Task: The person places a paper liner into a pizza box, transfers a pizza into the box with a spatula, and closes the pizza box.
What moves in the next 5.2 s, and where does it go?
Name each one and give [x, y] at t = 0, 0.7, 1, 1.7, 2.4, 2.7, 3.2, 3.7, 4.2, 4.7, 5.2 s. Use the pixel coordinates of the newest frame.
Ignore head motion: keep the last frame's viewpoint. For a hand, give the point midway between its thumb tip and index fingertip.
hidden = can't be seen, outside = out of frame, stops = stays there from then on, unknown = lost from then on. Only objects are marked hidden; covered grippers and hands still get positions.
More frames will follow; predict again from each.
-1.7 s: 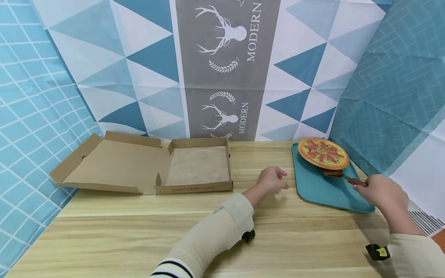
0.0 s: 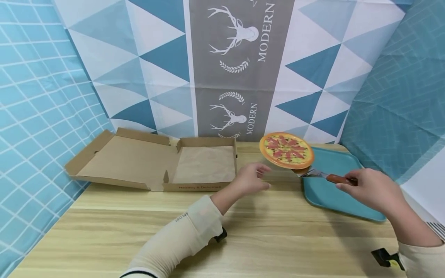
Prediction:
toy pizza: [286, 150] [269, 150] [262, 152] [249, 158] [236, 162] [229, 161] [220, 158] [217, 159] [215, 158] [211, 158] [208, 161]
metal spatula with wooden handle: [313, 173] [296, 170] [290, 172] [278, 176] [266, 179] [258, 178] [248, 174] [245, 174] [242, 172] [239, 169] [234, 169]
left hand: [268, 180] [240, 171] [226, 170] [198, 171] [175, 175] [167, 175] [164, 174] [168, 178] stops
right hand: [338, 190] [320, 187] [314, 187] [300, 188] [288, 188] [280, 187] [268, 182] [263, 181] [260, 179] [255, 176] [250, 172]

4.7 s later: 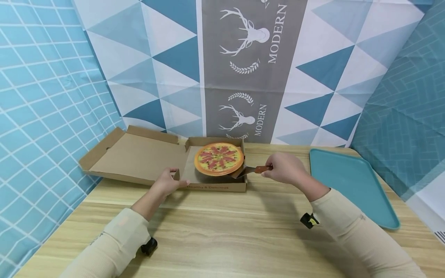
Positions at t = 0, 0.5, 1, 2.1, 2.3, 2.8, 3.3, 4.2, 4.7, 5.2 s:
metal spatula with wooden handle: [247, 170] [242, 169] [241, 171] [244, 168] [245, 168] [250, 170] [258, 168] [264, 166] [259, 164] [257, 166]
right hand: [263, 177] [257, 173] [254, 174] [260, 155] [260, 154] [266, 152] [276, 151] [295, 164] [289, 168] [287, 171]

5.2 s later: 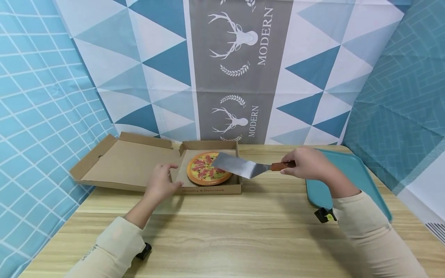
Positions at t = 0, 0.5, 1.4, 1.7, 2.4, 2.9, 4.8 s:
metal spatula with wooden handle: [250, 168] [258, 165] [293, 164] [298, 165] [313, 166] [329, 166] [339, 175]
left hand: [174, 176] [194, 179] [207, 187] [207, 189] [209, 196] [207, 196] [201, 194]
right hand: [279, 172] [288, 172] [322, 175] [329, 177] [345, 177] [362, 180] [368, 186]

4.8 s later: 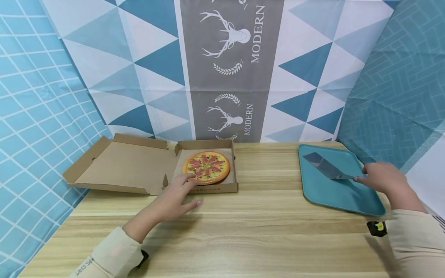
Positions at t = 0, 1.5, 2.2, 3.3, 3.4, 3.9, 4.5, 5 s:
left hand: [196, 194] [183, 192] [179, 190] [110, 184] [108, 184] [113, 184] [111, 184] [114, 181]
right hand: [361, 181] [269, 165] [254, 163] [239, 150] [237, 151] [235, 154] stops

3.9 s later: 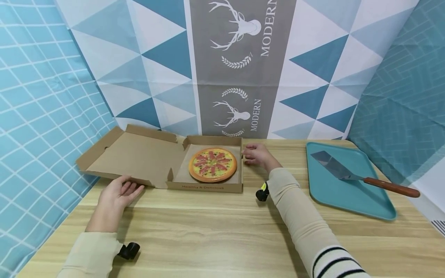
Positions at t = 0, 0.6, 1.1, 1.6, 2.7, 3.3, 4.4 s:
toy pizza: [213, 164] [213, 164] [213, 166] [214, 170] [215, 175] [217, 178] [219, 182]
cardboard pizza box: [177, 161] [176, 161] [176, 160] [177, 162] [179, 162] [182, 160] [190, 160]
left hand: [120, 176] [117, 176] [120, 174] [122, 175] [125, 166] [130, 163] [143, 157]
right hand: [241, 150] [239, 151] [239, 152] [241, 158] [245, 167] [250, 164] [259, 167]

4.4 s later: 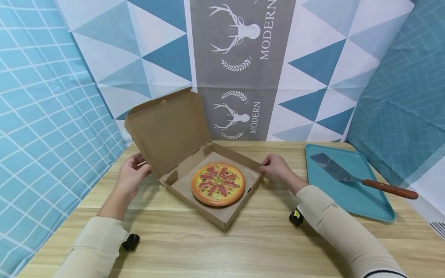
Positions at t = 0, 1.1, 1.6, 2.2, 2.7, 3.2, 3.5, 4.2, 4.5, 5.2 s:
cardboard pizza box: [191, 161] [202, 161] [206, 160] [213, 158] [221, 156] [222, 156] [222, 156] [227, 156] stops
left hand: [143, 159] [157, 147] [162, 144] [173, 140] [182, 138] [183, 139] [184, 140] [189, 136] [189, 134] [190, 130]
right hand: [258, 169] [263, 181] [263, 186] [266, 189] [270, 190] [273, 164] [265, 147] [257, 131] [258, 132] [257, 125]

